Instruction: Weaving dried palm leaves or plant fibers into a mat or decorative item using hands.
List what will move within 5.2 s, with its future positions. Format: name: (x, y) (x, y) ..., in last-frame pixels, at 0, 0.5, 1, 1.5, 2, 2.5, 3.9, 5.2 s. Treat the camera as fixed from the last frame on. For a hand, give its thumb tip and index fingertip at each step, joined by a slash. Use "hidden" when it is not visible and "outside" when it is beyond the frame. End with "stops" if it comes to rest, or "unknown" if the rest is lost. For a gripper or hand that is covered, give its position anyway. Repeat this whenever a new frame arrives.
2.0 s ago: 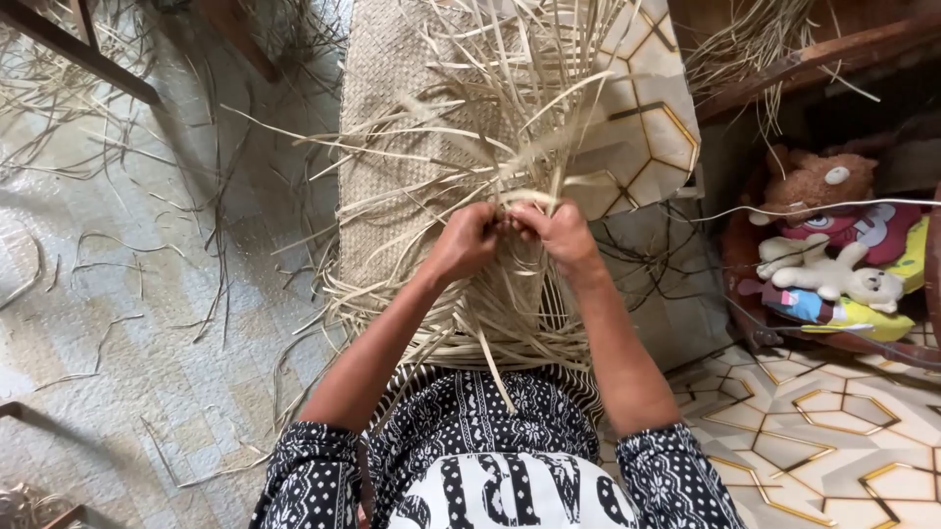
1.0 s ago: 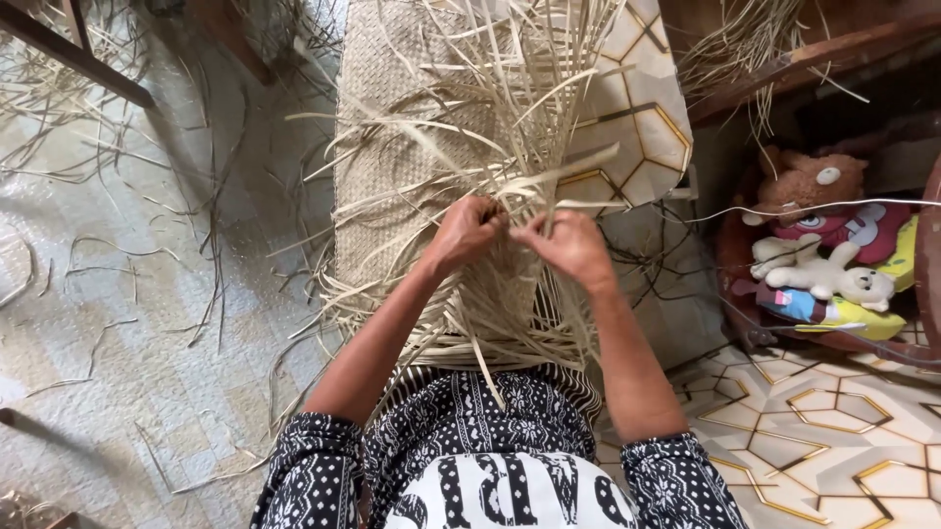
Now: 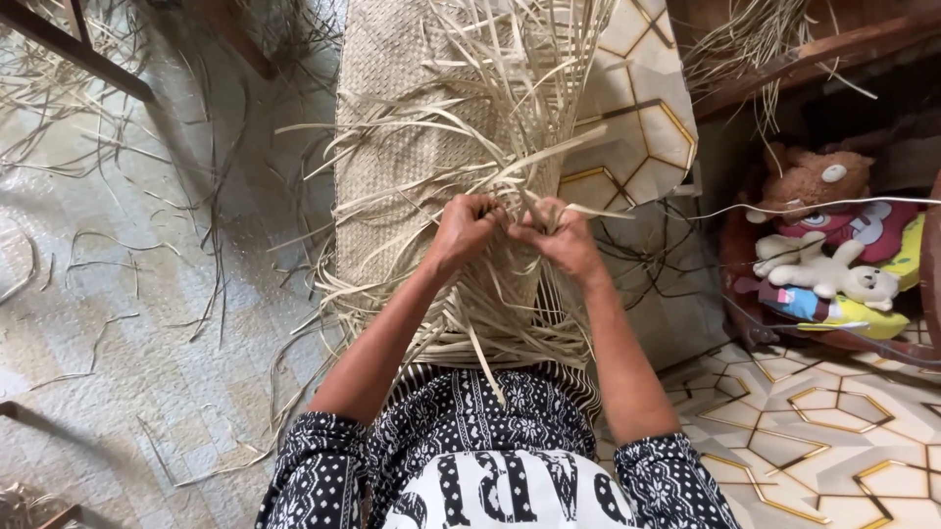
left hand: (503, 220)/(505, 224) (510, 221)/(509, 224) (516, 226)/(514, 229) (519, 221)/(519, 227) (518, 211)/(512, 217) (517, 220)/(510, 224) (519, 220)/(513, 223) (519, 209)/(513, 195)
right hand: (506, 236)/(516, 229) (525, 231)/(527, 237) (509, 209)/(521, 207) (510, 231)/(521, 224) (528, 234)/(529, 234) (518, 200)/(525, 191) (519, 202)/(520, 199) (518, 217)/(529, 207)

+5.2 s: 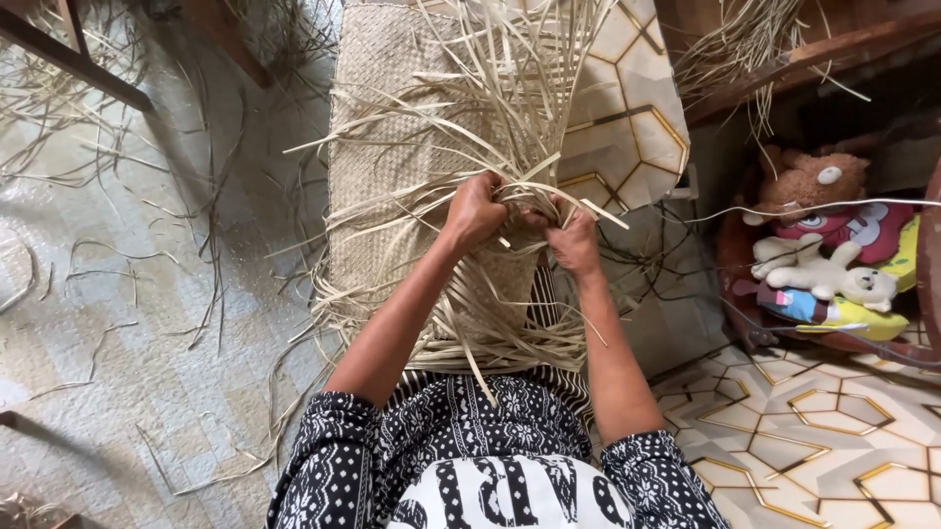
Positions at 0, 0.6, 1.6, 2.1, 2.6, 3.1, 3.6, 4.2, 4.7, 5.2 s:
left hand: (516, 211)/(510, 197) (516, 224)/(514, 201) (504, 205)/(510, 199) (524, 220)/(524, 210) (510, 195)/(511, 188) outside (499, 227)/(483, 247) (513, 249)/(515, 227) (513, 232)/(504, 208) (518, 221)/(501, 231)
right hand: (514, 218)/(525, 208) (510, 222)/(519, 197) (813, 295)/(853, 285) (601, 292)/(608, 268) (523, 297)/(532, 264) (524, 299)/(534, 251) (513, 293)/(539, 260) (527, 224)/(527, 208) (526, 209)/(519, 206) (524, 212)/(533, 218)

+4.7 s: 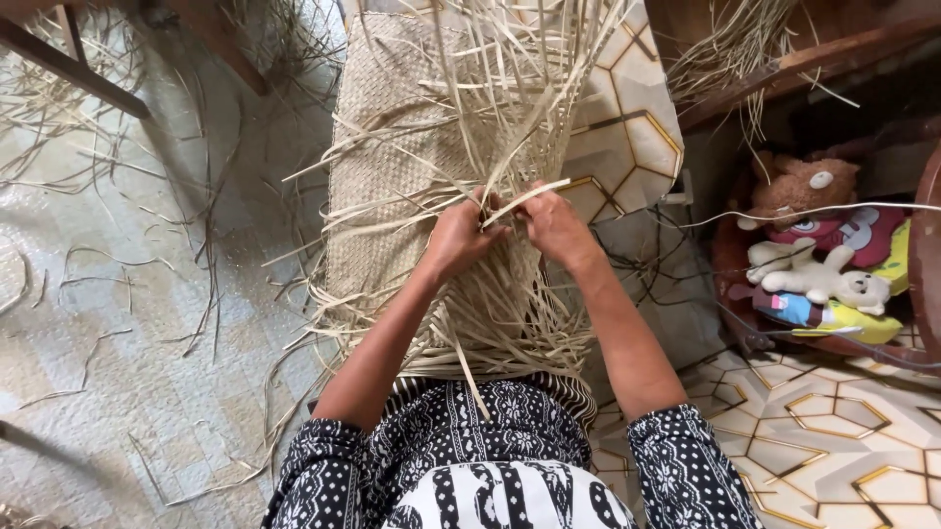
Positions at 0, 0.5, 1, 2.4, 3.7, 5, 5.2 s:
left hand: (509, 235)/(499, 212) (513, 224)/(497, 235) (483, 201)/(474, 233) (475, 251)/(478, 257) (475, 241)/(480, 234) (487, 237)/(485, 232) (486, 237)/(484, 235)
right hand: (521, 213)/(514, 210) (519, 215)/(528, 222) (538, 207)/(529, 198) (499, 252)/(484, 251) (483, 218)/(486, 217) (490, 194)/(480, 195) (496, 206)/(492, 206)

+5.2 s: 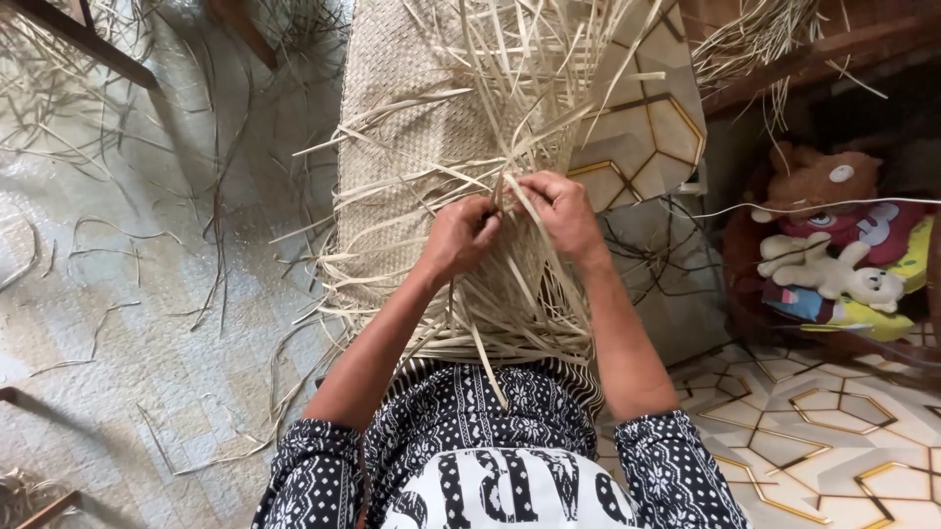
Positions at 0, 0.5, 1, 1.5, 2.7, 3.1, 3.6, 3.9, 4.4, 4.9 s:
right hand: (511, 192)/(508, 193) (501, 222)/(499, 211) (512, 181)/(506, 186) (502, 234)/(507, 226) (513, 328)/(516, 324) (500, 333)/(503, 319) (508, 231)/(524, 254) (510, 239)/(516, 244) (509, 190)/(509, 191) (499, 197)/(501, 190)

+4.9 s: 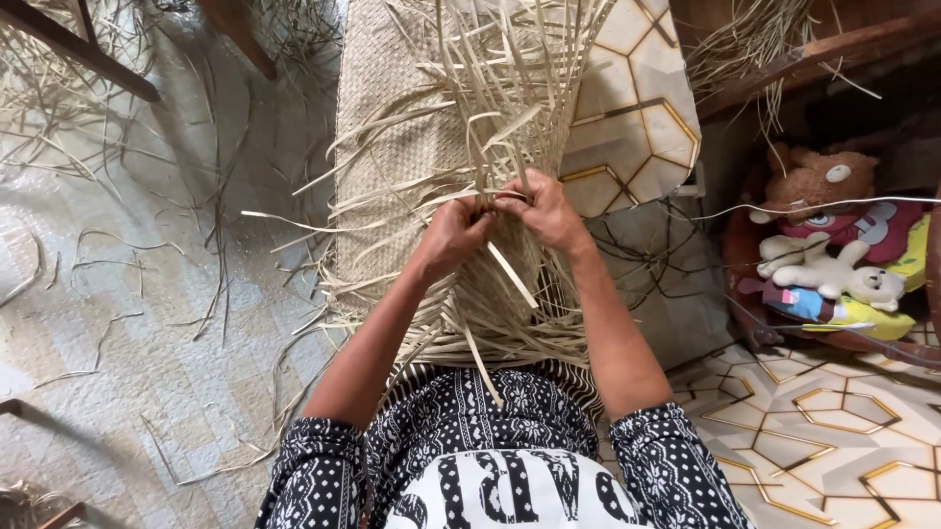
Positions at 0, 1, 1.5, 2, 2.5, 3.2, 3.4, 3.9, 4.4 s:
left hand: (496, 224)/(502, 230) (513, 221)/(507, 226) (497, 219)/(503, 226) (513, 217)/(506, 224) (514, 221)/(510, 219) (507, 214)/(503, 221) (517, 210)/(515, 219) (518, 209)/(513, 217) (505, 209)/(508, 216)
right hand: (495, 204)/(497, 197) (503, 205)/(505, 206) (499, 206)/(512, 198) (518, 229)/(529, 229) (510, 189)/(516, 186) (529, 217)/(551, 232) (526, 220)/(537, 249) (517, 200)/(530, 189) (509, 224)/(521, 212)

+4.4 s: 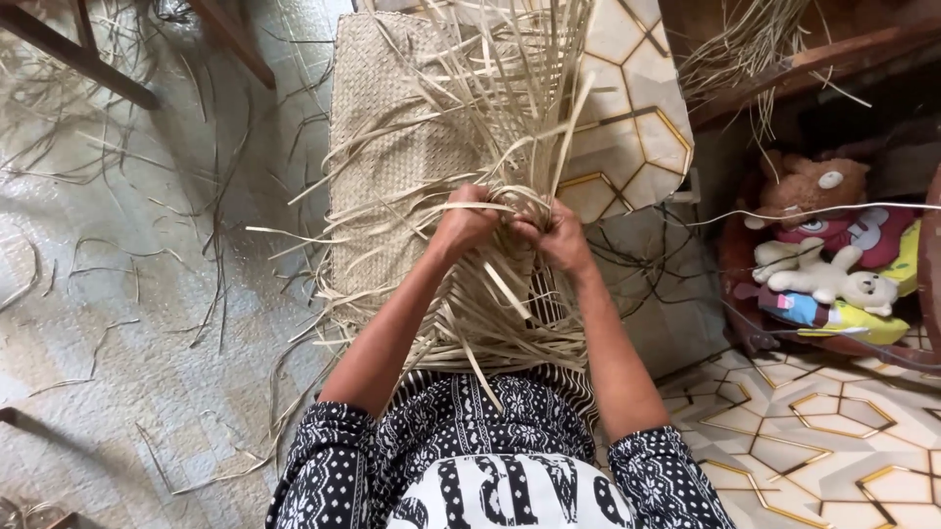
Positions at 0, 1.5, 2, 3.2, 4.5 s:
left hand: (499, 212)/(503, 219) (501, 208)/(509, 213) (516, 207)/(517, 207) (340, 125)/(307, 152) (557, 295)/(555, 286)
right hand: (504, 227)/(516, 215) (516, 218)/(524, 216) (536, 270)/(552, 245) (546, 293)/(549, 262) (526, 194)/(527, 207)

